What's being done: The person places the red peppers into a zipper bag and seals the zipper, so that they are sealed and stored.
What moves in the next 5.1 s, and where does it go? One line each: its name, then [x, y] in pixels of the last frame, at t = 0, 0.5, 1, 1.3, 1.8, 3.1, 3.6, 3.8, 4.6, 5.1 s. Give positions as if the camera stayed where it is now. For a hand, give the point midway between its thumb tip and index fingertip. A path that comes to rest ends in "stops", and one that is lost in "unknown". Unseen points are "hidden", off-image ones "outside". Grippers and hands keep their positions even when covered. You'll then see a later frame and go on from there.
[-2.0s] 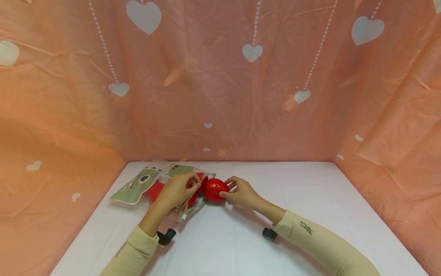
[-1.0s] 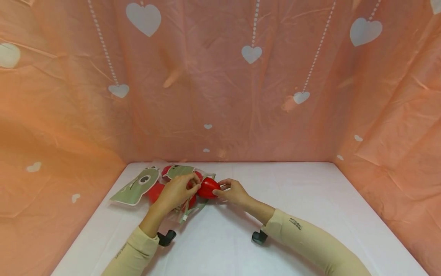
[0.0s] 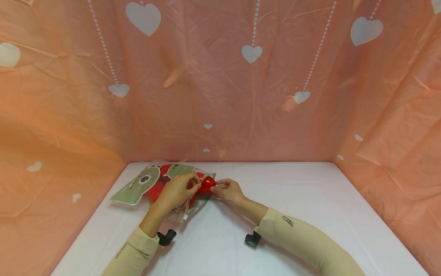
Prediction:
red pepper: [206, 186] [205, 185] [204, 184] [203, 183] [202, 183] [196, 180] stops
left hand: [197, 187] [197, 187] [197, 187] [197, 187] [197, 187] [186, 203] [179, 218] [179, 222] [175, 231] [177, 232]
right hand: [211, 188] [209, 186] [207, 184] [205, 184] [203, 185] [200, 210] [194, 223] [190, 224] [183, 225] [182, 224]

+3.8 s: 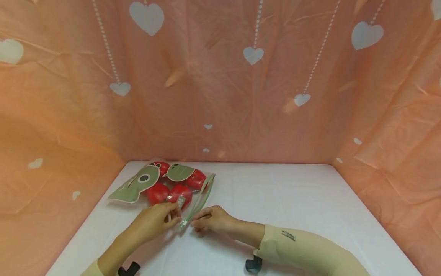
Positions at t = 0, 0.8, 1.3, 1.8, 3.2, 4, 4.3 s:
left hand: [177, 221] [174, 230] [175, 231] [177, 229] stops
right hand: [189, 224] [182, 225] [181, 223] [181, 221] [183, 220] [187, 212] [189, 211]

